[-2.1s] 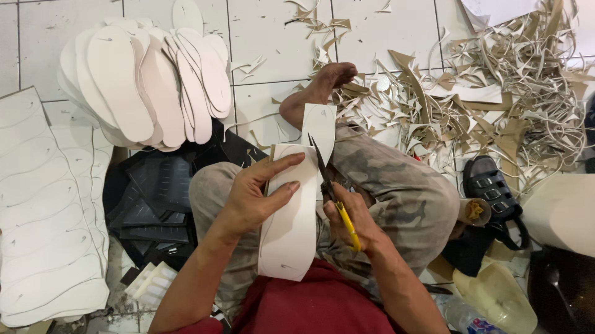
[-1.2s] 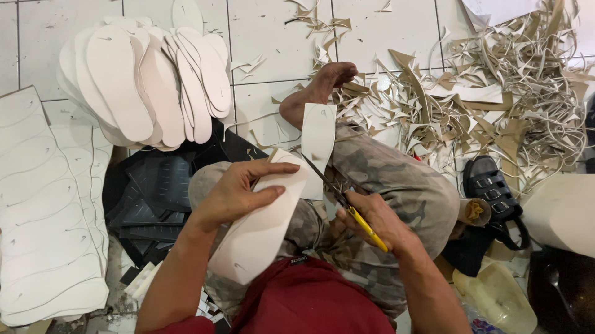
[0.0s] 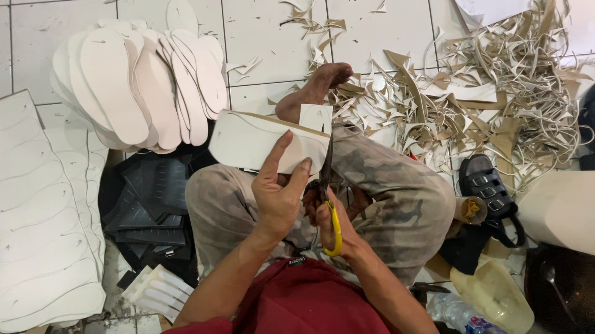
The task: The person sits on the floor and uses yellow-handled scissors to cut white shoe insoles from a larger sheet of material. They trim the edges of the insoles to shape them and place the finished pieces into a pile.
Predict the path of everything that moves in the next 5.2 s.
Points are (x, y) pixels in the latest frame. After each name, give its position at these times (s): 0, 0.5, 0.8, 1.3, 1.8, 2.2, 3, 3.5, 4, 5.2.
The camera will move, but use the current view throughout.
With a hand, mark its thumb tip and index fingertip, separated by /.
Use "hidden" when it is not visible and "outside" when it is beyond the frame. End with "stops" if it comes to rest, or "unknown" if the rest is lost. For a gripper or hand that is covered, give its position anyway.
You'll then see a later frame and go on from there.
yellow-handled scissors: (326, 193) (330, 193) (331, 196) (334, 202) (327, 210) (326, 204) (328, 206) (327, 208) (335, 222) (334, 176)
white insole piece: (265, 143) (270, 143) (259, 131) (254, 120) (242, 114) (253, 116) (261, 119) (273, 128) (277, 136) (306, 170)
left hand: (311, 175)/(300, 148) (318, 178)/(308, 148) (308, 172)/(301, 142) (291, 173)/(286, 141) (280, 158)/(261, 114) (293, 165)/(277, 120) (292, 172)/(280, 124) (290, 167)/(280, 119) (294, 169)/(280, 122) (310, 185)/(304, 145)
right hand: (324, 209)/(314, 200) (328, 201)/(316, 217) (331, 203)/(312, 205) (334, 209)/(331, 217) (321, 220)/(327, 223) (317, 219)/(320, 196) (326, 215)/(325, 221) (320, 216)/(320, 216) (322, 211)/(314, 210) (324, 221)/(313, 189)

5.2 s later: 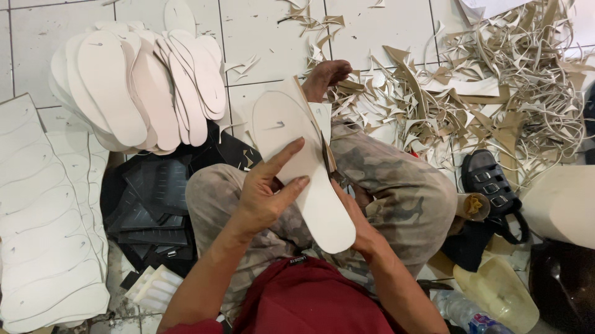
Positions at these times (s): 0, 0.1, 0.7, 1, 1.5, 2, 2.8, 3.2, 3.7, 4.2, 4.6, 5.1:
yellow-handled scissors: (333, 174) (333, 175) (326, 200) (329, 193) (332, 193) (335, 188) (333, 186) (336, 188) (341, 195) (352, 198) (349, 200) (332, 195)
white insole piece: (302, 169) (302, 169) (292, 177) (299, 184) (293, 180) (300, 192) (293, 195) (286, 198) (274, 204) (264, 204) (263, 134) (261, 137)
left hand: (307, 185)/(300, 145) (308, 181)/(303, 141) (289, 160)/(277, 124) (296, 168)/(289, 133) (295, 173)/(287, 134) (304, 186)/(305, 148) (304, 182)/(307, 154) (297, 184)/(302, 153) (291, 189)/(301, 156) (284, 191)/(296, 166) (255, 154)/(239, 138) (303, 164)/(287, 133)
right hand: (323, 220)/(312, 188) (324, 218)/(313, 189) (323, 208)/(320, 199) (320, 203)/(326, 181) (332, 201)/(320, 205) (327, 206)/(323, 194) (325, 199)/(325, 181) (336, 193)/(330, 203) (335, 199)/(345, 206) (340, 201)/(355, 208) (341, 194)/(338, 203) (325, 214)/(321, 204)

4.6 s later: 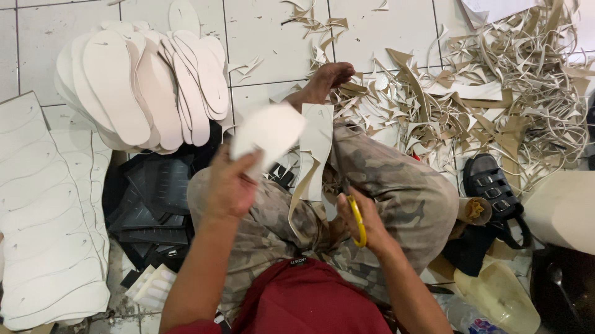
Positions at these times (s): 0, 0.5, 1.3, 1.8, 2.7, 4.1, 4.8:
yellow-handled scissors: (351, 202) (334, 197) (329, 194) (331, 196) (338, 199) stops
white insole piece: (266, 135) (264, 138) (255, 154) (255, 159) (240, 138) (255, 133) (257, 133)
left hand: (257, 155)/(242, 139) (305, 165)/(290, 134) (313, 161)/(290, 137) (315, 162)/(294, 142) (306, 169)/(288, 137) (306, 185)/(302, 153) (299, 181)/(295, 152)
right hand: (342, 196)/(340, 205) (326, 215)/(322, 206) (323, 208)/(307, 201) (327, 202)/(311, 212) (338, 204)/(328, 208) (336, 205)/(337, 206) (335, 208)/(316, 200)

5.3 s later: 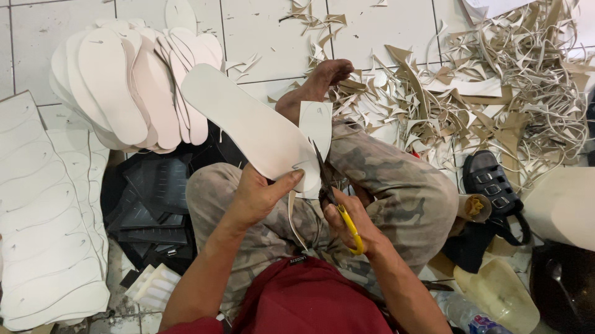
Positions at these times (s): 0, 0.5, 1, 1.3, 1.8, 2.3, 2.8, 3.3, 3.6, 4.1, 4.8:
yellow-handled scissors: (333, 198) (333, 197) (337, 189) (340, 183) (346, 180) (346, 179) (362, 174) (343, 191) (334, 213) (339, 213) (329, 213)
white insole piece: (251, 125) (246, 124) (207, 115) (85, 71) (106, 77) stops
white insole piece: (317, 130) (317, 130) (317, 130) (317, 130) (317, 130) (292, 156) (338, 166) (289, 138) (269, 137) (295, 142) (277, 130)
left hand: (300, 178)/(295, 151) (297, 178)/(292, 149) (241, 176)/(236, 157) (132, 114)/(95, 103) (264, 177)/(256, 159) (299, 172)/(299, 166) (283, 167)/(252, 139) (278, 145)/(276, 125) (300, 162)/(285, 128) (315, 177)/(305, 141) (294, 160)/(285, 121)
right hand: (331, 204)/(319, 212) (328, 205)/(328, 216) (321, 194)/(332, 202) (326, 191)/(336, 198) (332, 187)/(339, 192) (330, 181)/(340, 192) (341, 182)/(348, 183) (338, 196)/(326, 206) (334, 226)/(319, 224) (335, 216)/(325, 231) (326, 221)/(325, 224)

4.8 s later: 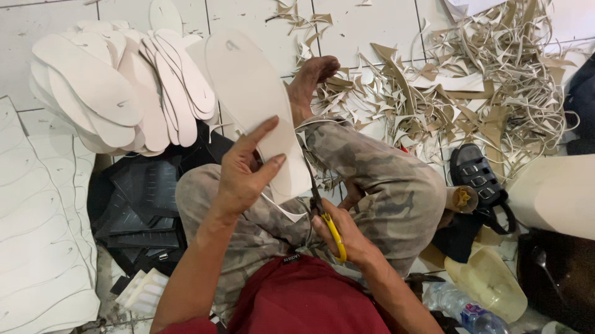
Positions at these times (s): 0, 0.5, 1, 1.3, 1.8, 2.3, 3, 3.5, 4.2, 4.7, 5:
yellow-handled scissors: (321, 209) (330, 213) (334, 224) (338, 229) (338, 237) (334, 217) (333, 204) (329, 199) (329, 194) (332, 193) (335, 193)
white insole piece: (260, 116) (273, 130) (281, 145) (283, 147) (297, 156) (289, 166) (296, 179) (290, 185) (292, 184) (295, 192) (296, 196)
left hand: (283, 156)/(273, 117) (293, 169)/(284, 131) (291, 167)/(280, 129) (296, 169)/(286, 131) (307, 178)/(303, 140) (285, 155)/(269, 120) (298, 167)/(286, 130) (294, 168)/(287, 135) (297, 170)/(291, 139) (302, 181)/(301, 148) (304, 184)/(307, 155)
right hand: (317, 217)/(317, 220) (321, 209)/(315, 220) (319, 215)/(311, 203) (320, 214)/(313, 206) (320, 215)/(311, 189) (320, 223)/(318, 211) (331, 204)/(315, 194) (324, 207)/(310, 189) (327, 202)/(315, 206) (327, 204)/(328, 200) (329, 199)/(325, 201)

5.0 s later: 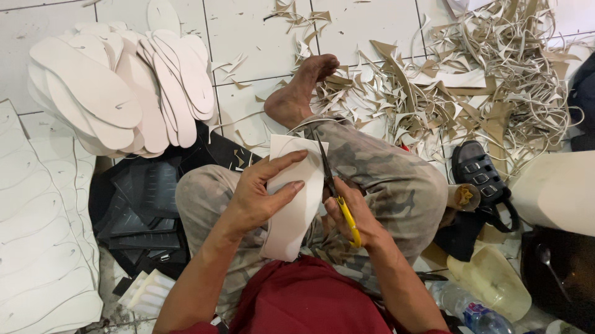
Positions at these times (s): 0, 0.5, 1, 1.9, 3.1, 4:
white insole piece: (295, 197) (286, 199) (277, 200) (271, 144) (251, 141) (260, 122)
left hand: (302, 185)/(305, 155) (295, 185)/(302, 156) (291, 188)/(301, 160) (287, 160)/(284, 145) (311, 162)/(291, 139) (288, 152)/(211, 119)
right hand: (329, 199)/(324, 201) (331, 200)/(336, 205) (334, 201)/(345, 207) (325, 201)/(318, 214) (326, 196)/(310, 197) (328, 201)/(321, 214)

